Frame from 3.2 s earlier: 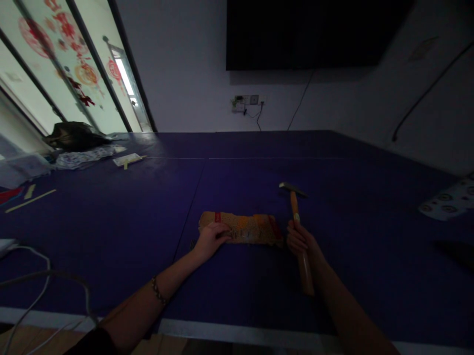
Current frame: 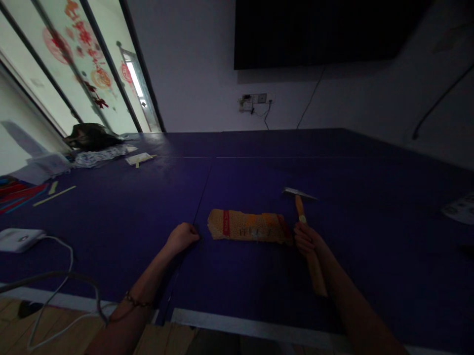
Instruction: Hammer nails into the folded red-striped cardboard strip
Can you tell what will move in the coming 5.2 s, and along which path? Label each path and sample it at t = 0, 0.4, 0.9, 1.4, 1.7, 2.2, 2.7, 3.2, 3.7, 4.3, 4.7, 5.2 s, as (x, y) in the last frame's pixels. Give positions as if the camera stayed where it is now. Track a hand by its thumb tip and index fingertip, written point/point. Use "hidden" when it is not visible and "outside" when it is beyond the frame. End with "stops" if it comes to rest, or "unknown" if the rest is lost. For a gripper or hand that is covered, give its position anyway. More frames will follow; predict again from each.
wooden-handled hammer: (304, 225) (303, 224) (304, 225) (302, 225) (298, 227) (299, 229) (298, 229) (299, 229) (298, 229) (292, 234) (253, 252) (249, 253)
small metal nail: (199, 238) (198, 226) (209, 228) (233, 226) (239, 231) (239, 235) (240, 236) (236, 234) (237, 235) (237, 234) (238, 234) hidden
left hand: (196, 237)/(196, 240) (198, 226)/(196, 228) (208, 222)/(210, 231) (233, 226)/(233, 232) (238, 233)/(239, 233) (240, 236)/(240, 240) (240, 237)/(240, 240) (236, 236)/(236, 241) (237, 238)/(238, 241) (238, 238)/(239, 242) stops
right hand: (299, 225)/(303, 234) (299, 226)/(302, 233) (297, 225)/(302, 233) (298, 225)/(301, 233) (289, 226)/(293, 231) (285, 227)/(288, 224) (285, 227)/(289, 224) (285, 227)/(288, 223) (285, 228)/(288, 224) (288, 250)/(283, 248) (251, 280)/(252, 259) (246, 281)/(248, 259)

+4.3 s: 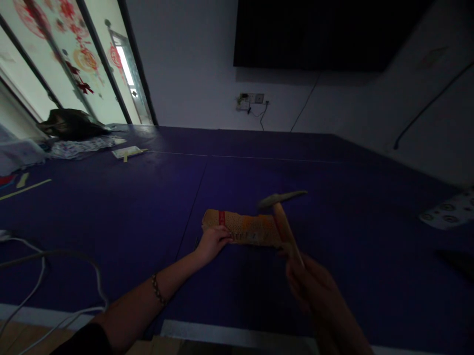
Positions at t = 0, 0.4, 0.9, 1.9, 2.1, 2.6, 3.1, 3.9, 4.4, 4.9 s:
wooden-handled hammer: (289, 239) (249, 257) (245, 258) (291, 240) (302, 236) (307, 225) (306, 228) stops
left hand: (232, 240)/(233, 244) (233, 240)/(236, 242) (233, 239)/(237, 244) (232, 241)/(235, 237) (232, 244)/(234, 236) (231, 246)/(230, 232) (189, 242)/(189, 245) (188, 248)/(189, 250) (186, 251)/(187, 252) (186, 245)/(187, 245)
right hand: (285, 256)/(279, 252) (247, 288)/(247, 264) (242, 289)/(243, 264) unknown

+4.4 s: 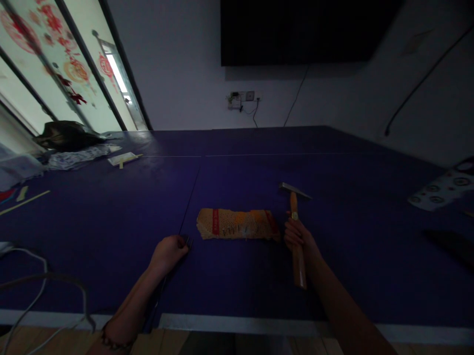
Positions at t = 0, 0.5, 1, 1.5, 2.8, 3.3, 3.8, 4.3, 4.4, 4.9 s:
wooden-handled hammer: (295, 220) (294, 220) (293, 221) (293, 220) (290, 222) (260, 236) (230, 244) (230, 243) (229, 246) (227, 247)
small metal nail: (187, 243) (187, 235) (203, 228) (220, 230) (221, 230) (223, 230) (222, 232) (222, 230) (221, 232) (219, 232)
left hand: (184, 249)/(184, 250) (183, 243)/(185, 243) (204, 227)/(204, 228) (220, 231)/(222, 234) (220, 232)/(221, 237) (221, 233)/(225, 234) (221, 232)/(223, 238) stops
right hand: (289, 220)/(288, 215) (289, 221)/(288, 216) (287, 220)/(286, 216) (286, 221)/(285, 215) (284, 222)/(282, 216) (256, 254)/(254, 249) (230, 269)/(228, 253) stops

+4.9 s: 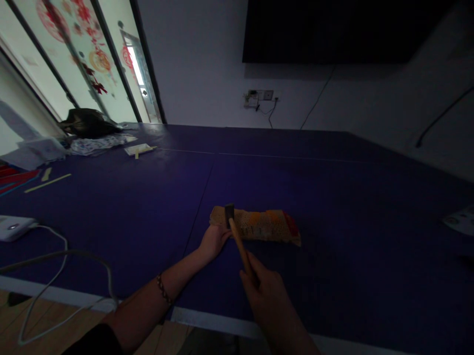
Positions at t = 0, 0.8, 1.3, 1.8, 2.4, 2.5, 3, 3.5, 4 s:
wooden-handled hammer: (241, 248) (310, 254) (300, 262) (268, 259) (262, 253) (267, 254) (288, 269) (300, 271) (310, 260)
left hand: (233, 232)/(234, 238) (231, 237)/(234, 228) (238, 235)/(238, 235) (240, 235)/(236, 236) (240, 237)/(236, 237) (240, 238)/(236, 236) (207, 234)/(205, 228) (196, 249)/(197, 251) (265, 259)/(269, 260)
right hand: (242, 273)/(240, 252) (306, 283)/(301, 263) (300, 293)/(293, 273) (269, 286)/(264, 265) (262, 286)/(260, 263) (267, 286)/(264, 264) (286, 304)/(281, 279) (302, 306)/(296, 285) (309, 279)/(300, 267)

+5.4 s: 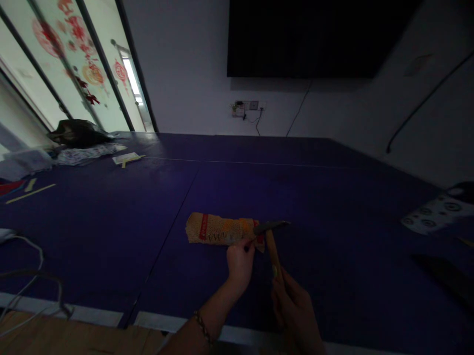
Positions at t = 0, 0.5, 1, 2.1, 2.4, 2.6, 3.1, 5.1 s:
wooden-handled hammer: (274, 258) (274, 260) (275, 261) (270, 261) (271, 261) (268, 261) (266, 262) (250, 275)
left hand: (251, 244)/(254, 242) (249, 242)/(253, 243) (249, 242)/(253, 242) (248, 247)/(255, 254) (249, 246)/(255, 254) (248, 246)/(255, 253) (248, 245)/(256, 251) (208, 240)/(209, 243)
right hand: (272, 276)/(269, 267) (274, 281)/(268, 271) (275, 283)/(270, 271) (271, 287)/(268, 271) (270, 288)/(267, 272) (269, 287)/(265, 271) (267, 290)/(265, 273) (244, 308)/(249, 290)

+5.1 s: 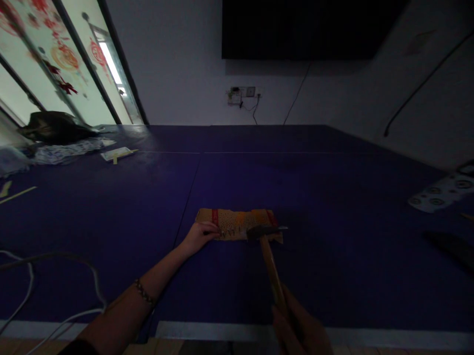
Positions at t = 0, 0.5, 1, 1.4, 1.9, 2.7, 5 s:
wooden-handled hammer: (272, 269) (235, 253) (242, 250) (240, 251) (233, 253) (270, 245) hidden
left hand: (220, 235)/(221, 238) (222, 236)/(222, 239) (223, 240)/(224, 233) (227, 237)/(225, 237) (227, 237)/(224, 239) (225, 238)/(224, 234) (210, 284)/(217, 277)
right hand: (272, 306)/(270, 284) (237, 278)/(238, 258) (242, 281)/(244, 259) (240, 282)/(242, 260) (234, 287)/(236, 263) (267, 274)/(267, 253) unknown

